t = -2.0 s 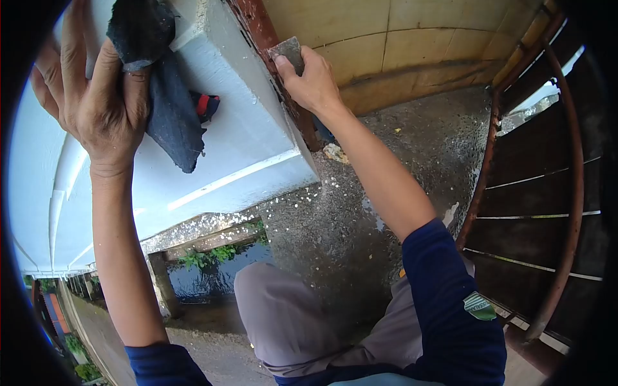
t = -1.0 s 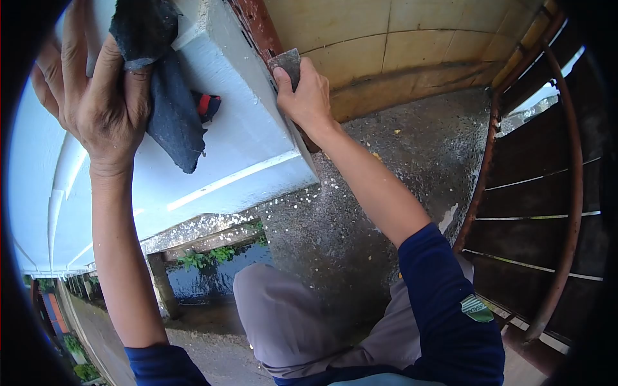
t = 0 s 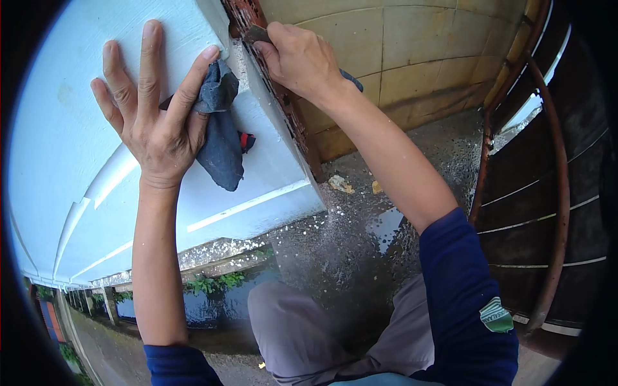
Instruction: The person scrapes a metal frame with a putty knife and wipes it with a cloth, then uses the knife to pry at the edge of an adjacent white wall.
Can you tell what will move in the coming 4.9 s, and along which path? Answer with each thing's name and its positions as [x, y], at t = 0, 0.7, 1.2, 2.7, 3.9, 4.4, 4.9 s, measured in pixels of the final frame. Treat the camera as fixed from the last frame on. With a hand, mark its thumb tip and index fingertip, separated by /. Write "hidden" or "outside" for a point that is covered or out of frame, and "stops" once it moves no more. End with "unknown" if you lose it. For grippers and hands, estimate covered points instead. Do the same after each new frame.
putty knife with blue and black handle: [299, 58] [302, 50] [320, 76] outside [364, 174] [404, 198] [368, 190]
dark grey cloth with red patch: [220, 121] [217, 121] [219, 122] hidden [212, 131] [280, 163] [343, 202]
right hand: [265, 45]/[280, 44] [272, 49]/[276, 39] [273, 70]/[285, 65] outside [361, 140]/[358, 138] [374, 197]/[368, 138] [352, 169]/[347, 159]

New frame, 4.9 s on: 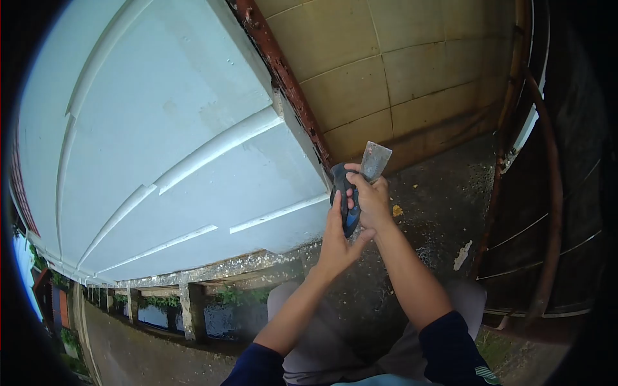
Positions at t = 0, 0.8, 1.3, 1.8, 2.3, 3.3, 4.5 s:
putty knife with blue and black handle: [363, 189] [343, 132] [305, 106] outside outside outside hidden
dark grey cloth with red patch: [345, 196] [316, 114] [277, 119] [228, 61] stops
left hand: [374, 233]/[333, 191] [268, 102]/[231, 66] [304, 146]/[282, 97] [206, 74]/[199, 55] stops
right hand: [350, 173]/[348, 168] [318, 126]/[325, 112] [273, 86]/[276, 79] outside outside outside outside

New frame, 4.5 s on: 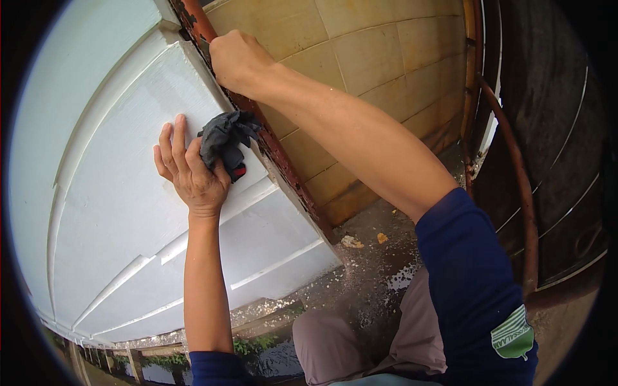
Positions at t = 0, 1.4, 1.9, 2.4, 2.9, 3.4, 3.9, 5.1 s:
putty knife with blue and black handle: hidden [246, 73] [266, 54] [280, 68] [290, 91] [284, 92] [285, 87] [246, 96]
right hand: [225, 64]/[225, 62] [242, 75]/[237, 69] [250, 71]/[234, 64] [255, 88]/[255, 79] [259, 104]/[264, 97] [250, 93]/[261, 89] [251, 87]/[260, 81] [232, 100]/[231, 86]

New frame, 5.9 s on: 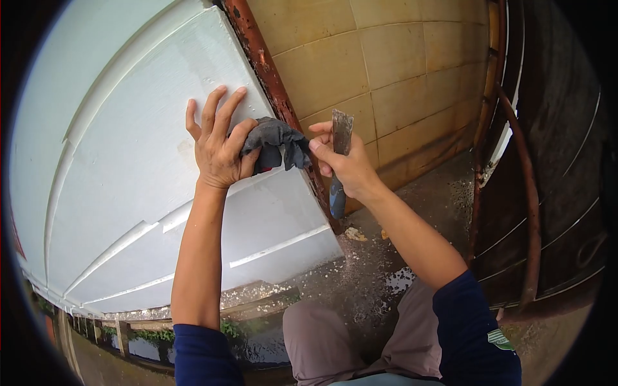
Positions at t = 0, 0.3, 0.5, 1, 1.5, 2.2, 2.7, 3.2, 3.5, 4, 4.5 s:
putty knife with blue and black handle: [339, 164] [336, 224] [359, 246] [382, 257] [339, 257] [161, 68] stops
dark grey cloth with red patch: [275, 143] [278, 141] [281, 138] [371, 241] [371, 238] outside outside [243, 17] [254, 28] [289, 89] [282, 93]
left hand: [255, 140]/[251, 125] [256, 137]/[253, 123] [262, 136]/[258, 127] [372, 257]/[368, 240] [348, 271]/[339, 257] [165, 79]/[145, 62] [168, 79]/[147, 64] [166, 80]/[146, 67] [169, 78]/[151, 65] [169, 80]/[149, 72] [170, 80]/[152, 70]
right hand: [312, 143]/[312, 132] [321, 193]/[311, 197] [366, 209]/[343, 222] [385, 225]/[367, 226] [400, 230]/[371, 223] outside outside [235, 28]/[232, 15] [249, 38]/[243, 27] [293, 73]/[294, 69] [283, 94]/[275, 81]

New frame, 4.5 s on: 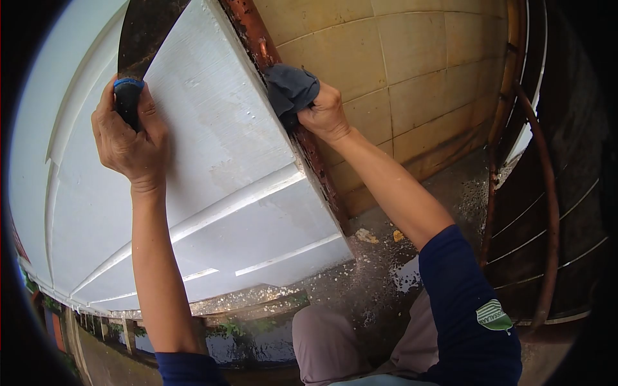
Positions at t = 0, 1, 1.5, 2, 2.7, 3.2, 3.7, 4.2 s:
dark grey cloth with red patch: [290, 92] [302, 70] [300, 82] [281, 57] [273, 79] [280, 92] [296, 113] [306, 127]
left hand: [145, 85]/[120, 76] [146, 82]/[121, 82] [146, 85]/[124, 83] [148, 85]/[123, 84] [148, 84]/[122, 87] [148, 84]/[123, 89] stops
right hand: [290, 92]/[281, 77] [285, 43]/[292, 45] [286, 59]/[292, 59] [253, 63]/[270, 53] [295, 96]/[287, 91] [296, 110]/[282, 99] [303, 116]/[301, 107] [303, 130]/[309, 126]

